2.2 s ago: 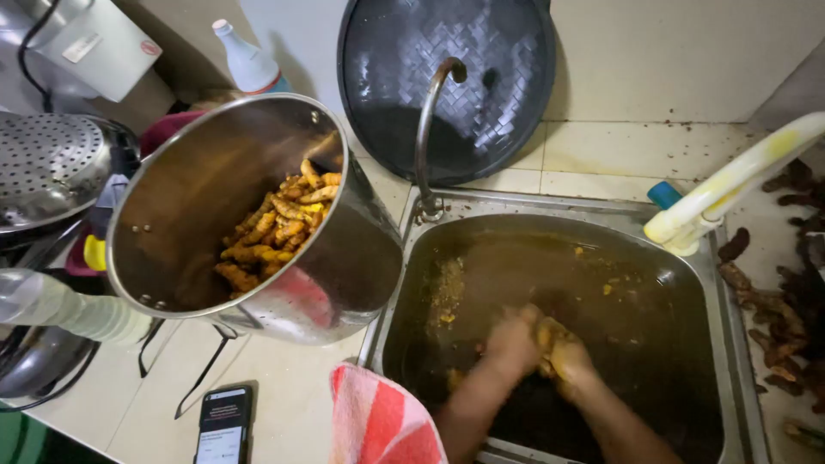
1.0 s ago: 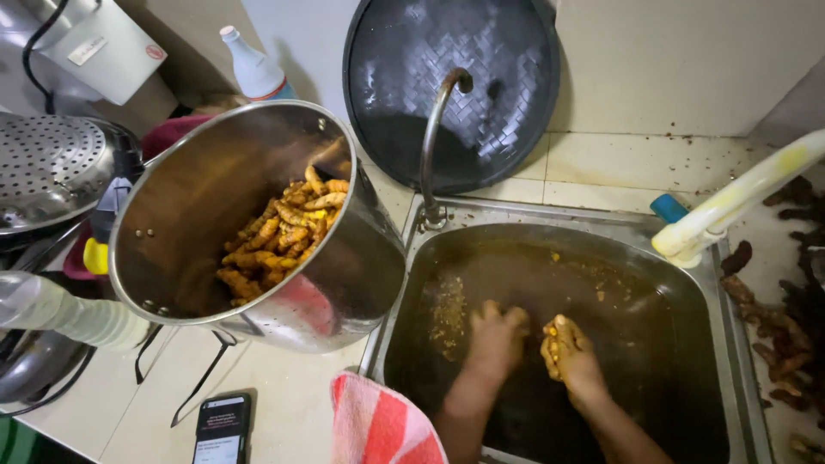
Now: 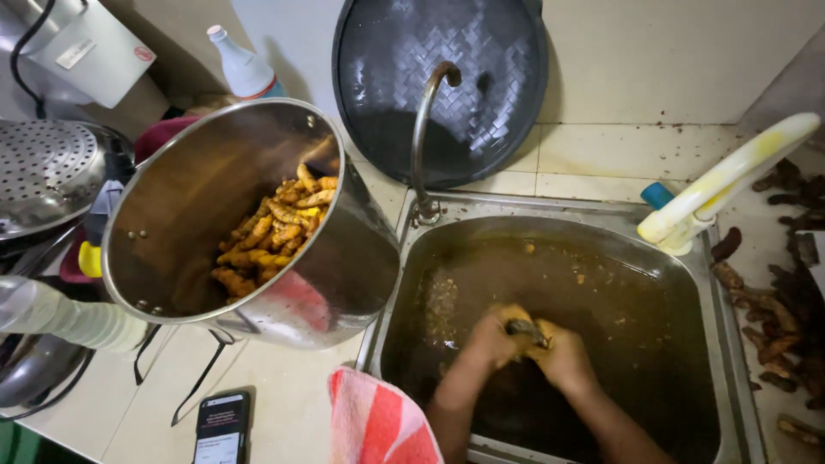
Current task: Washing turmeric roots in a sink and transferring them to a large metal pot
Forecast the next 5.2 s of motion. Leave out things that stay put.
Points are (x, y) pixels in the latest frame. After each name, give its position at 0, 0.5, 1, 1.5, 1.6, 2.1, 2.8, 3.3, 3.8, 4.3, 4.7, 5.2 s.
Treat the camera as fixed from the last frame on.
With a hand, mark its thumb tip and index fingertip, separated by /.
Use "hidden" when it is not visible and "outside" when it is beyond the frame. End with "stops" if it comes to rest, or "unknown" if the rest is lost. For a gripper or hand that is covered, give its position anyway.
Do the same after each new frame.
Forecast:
steel wool scourer: (522, 330) (513, 331) (517, 332) (500, 327) (512, 346) (487, 317) (483, 313) (505, 306) (512, 305) (518, 305) (514, 311) (508, 319)
handful of small turmeric roots: (541, 342) (541, 341) (537, 339) (538, 342) (535, 350) (547, 325) (577, 320) (555, 330) (554, 347) (550, 343) (547, 341) (544, 338)
left hand: (530, 339)/(530, 329) (519, 329)/(521, 317) (527, 337)/(516, 327) (505, 338)/(511, 333) (516, 326)/(523, 326) (495, 321)/(490, 315) (491, 315)/(481, 313) (521, 305)/(509, 298) (537, 338)/(536, 306) (531, 300)/(517, 292) (560, 327)/(549, 320) (513, 309)/(509, 306)
right hand: (524, 346)/(524, 336) (529, 355)/(536, 347) (521, 350)/(520, 338) (526, 354)/(530, 325) (529, 348)/(525, 342) (542, 322)/(537, 319) (566, 332)/(567, 327) (558, 311)/(557, 325) (543, 318)/(533, 325) (550, 314)/(548, 338) (548, 325)/(541, 328) (545, 319)/(547, 322)

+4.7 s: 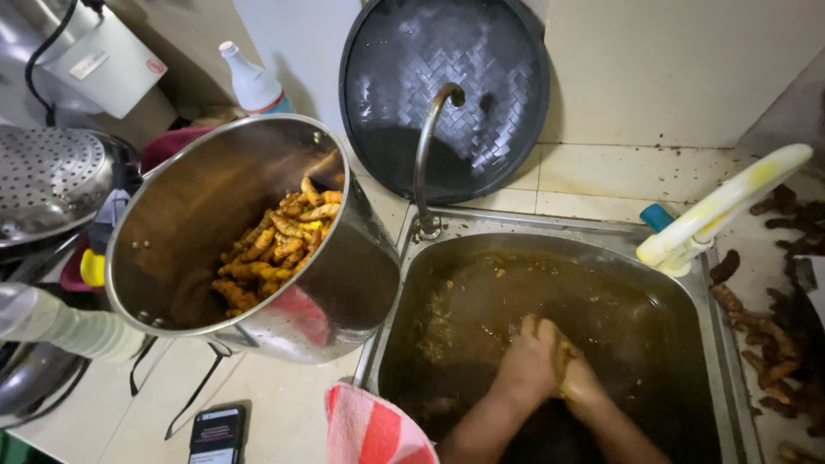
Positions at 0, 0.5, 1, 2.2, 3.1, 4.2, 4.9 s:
handful of small turmeric roots: (548, 361) (545, 358) (541, 372) (536, 380) (541, 356) (543, 357) (535, 374)
left hand: (561, 347)/(549, 339) (514, 327)/(510, 324) (530, 342)/(524, 333) (532, 324)/(525, 313) (496, 323)/(481, 308) (516, 331)/(504, 318) (508, 320)/(500, 310)
right hand: (548, 344)/(542, 347) (546, 338)/(548, 342) (539, 341)/(535, 348) (532, 346)/(519, 337) (548, 337)/(524, 333) (549, 336)/(534, 348) (535, 349)/(527, 356)

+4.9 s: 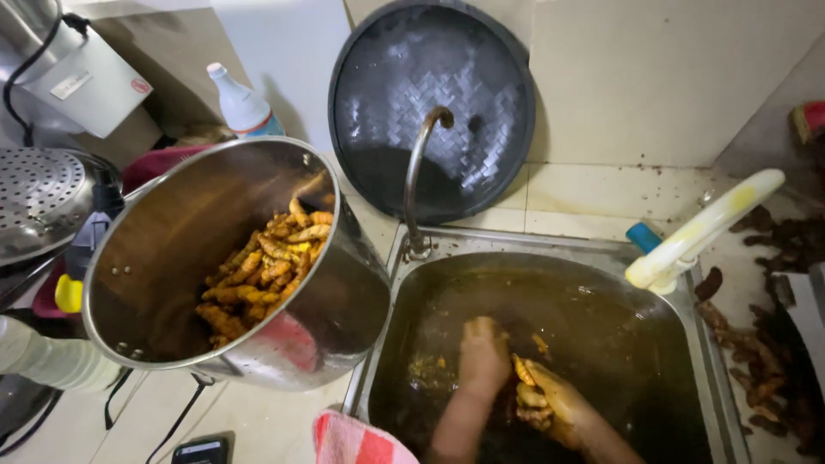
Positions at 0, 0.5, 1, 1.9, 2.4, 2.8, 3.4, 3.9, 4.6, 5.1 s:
handful of small turmeric roots: (530, 391) (534, 383) (545, 378) (225, 247) hidden hidden hidden hidden hidden hidden
long orange turmeric root: hidden hidden hidden (521, 400) (521, 400) hidden hidden hidden (571, 362) (559, 376)
left hand: (501, 335)/(493, 325) (497, 330)/(491, 321) (516, 360)/(521, 360) (221, 242)/(157, 202) (502, 379)/(521, 354) (515, 384)/(508, 358) (561, 383)/(555, 369) (565, 378)/(566, 371) (488, 369)/(466, 324) (560, 337)/(543, 324)
right hand: (528, 365)/(521, 372) (535, 358)/(512, 353) (567, 339)/(537, 339) (536, 359)/(531, 360) (593, 334)/(553, 347) (510, 408)/(513, 372) (548, 352)/(536, 340) (552, 359)/(542, 343) (578, 344)/(556, 330) (559, 353)/(556, 340)

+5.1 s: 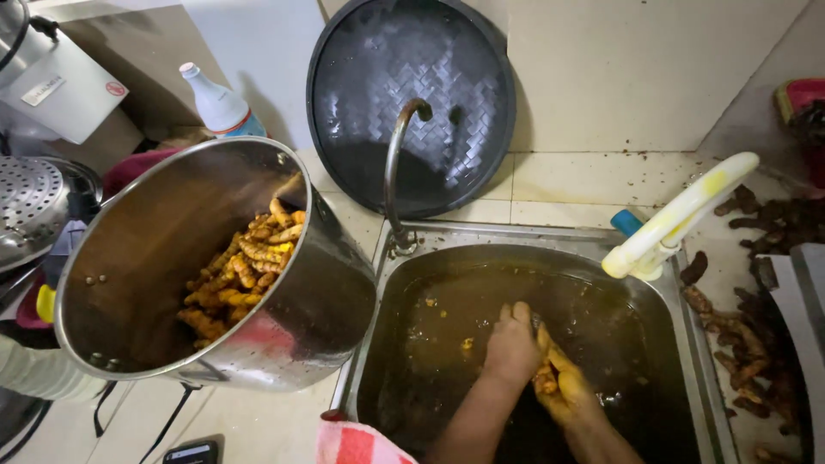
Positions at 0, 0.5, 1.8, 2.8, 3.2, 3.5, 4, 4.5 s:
steel wool scourer: hidden hidden (548, 389) (558, 375) hidden hidden hidden (495, 340)
long orange turmeric root: (545, 367) hidden (558, 348) (551, 331) (555, 370) (552, 371) (547, 374) (555, 359)
left hand: (542, 328)/(526, 317) (547, 356)/(538, 334) (564, 400)/(565, 373) (570, 387)/(566, 344) (550, 334)/(538, 324) (557, 372)/(560, 344) (538, 334)/(524, 322) (503, 338)/(482, 321)
right hand: (544, 344)/(541, 332) (566, 347)/(554, 332) (567, 334)/(555, 319) (564, 328)/(546, 314) (547, 341)/(547, 344) (555, 355)/(540, 335) (544, 347)/(535, 346) (554, 338)/(536, 330)

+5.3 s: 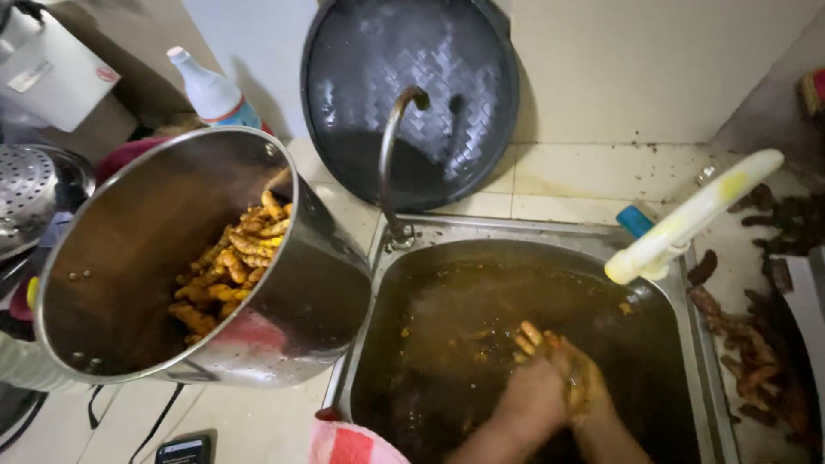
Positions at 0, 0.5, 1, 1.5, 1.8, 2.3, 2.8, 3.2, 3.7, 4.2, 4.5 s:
steel wool scourer: hidden hidden (535, 347) (509, 337) (495, 332) (504, 335) (514, 339) (522, 342) hidden hidden hidden
long orange turmeric root: (557, 351) (558, 360) (559, 368) (556, 363) (561, 359) (553, 358) (544, 357) (549, 354) (542, 383) (553, 384) hidden
left hand: (579, 396)/(563, 349) (556, 369)/(551, 354) (550, 353)/(537, 353) (518, 322)/(501, 311) (500, 336)/(486, 319) (575, 388)/(565, 344) (480, 300)/(462, 288) (532, 347)/(525, 331) (549, 333)/(533, 326) (547, 356)/(536, 348) (560, 358)/(553, 355)
right hand: (555, 338)/(538, 332) (559, 344)/(538, 333) (559, 343)/(548, 342) (562, 342)/(552, 348) (563, 332)/(553, 334) (559, 337)/(543, 332) (552, 326)/(525, 322) (566, 322)/(549, 344) (536, 353)/(527, 359) (546, 337)/(540, 349) (546, 346)/(535, 344)

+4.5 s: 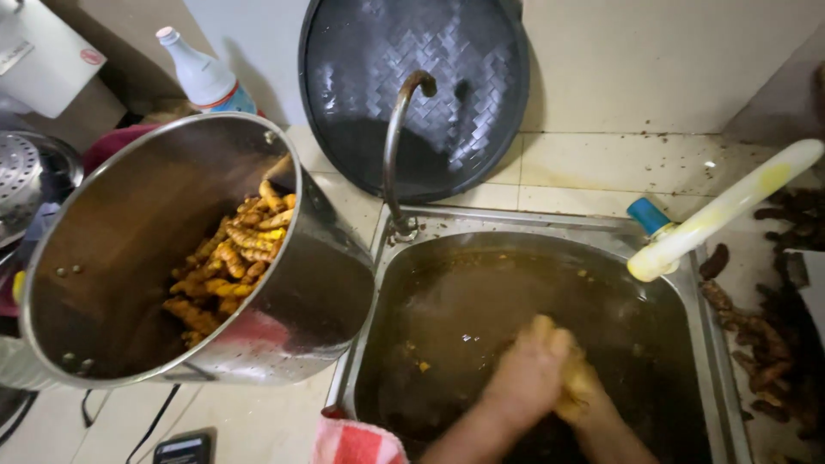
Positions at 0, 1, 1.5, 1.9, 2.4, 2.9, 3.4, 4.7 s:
steel wool scourer: hidden hidden (540, 362) (527, 359) (529, 365) (527, 366) (495, 338) hidden
long orange turmeric root: hidden hidden (567, 348) (559, 359) (563, 355) (559, 357) (576, 353) (540, 336)
left hand: (563, 356)/(556, 352) (517, 329)/(506, 311) (558, 385)/(549, 344) (541, 362)/(543, 347) (536, 366)/(548, 345) (541, 373)/(547, 352) (498, 355)/(488, 320) (548, 365)/(546, 344)
right hand: (547, 343)/(536, 340) (580, 357)/(576, 365) (572, 330)/(547, 327) (571, 329)/(552, 330) (579, 327)/(564, 329) (576, 327)/(559, 327) (583, 321)/(573, 330) (554, 331)/(534, 333)

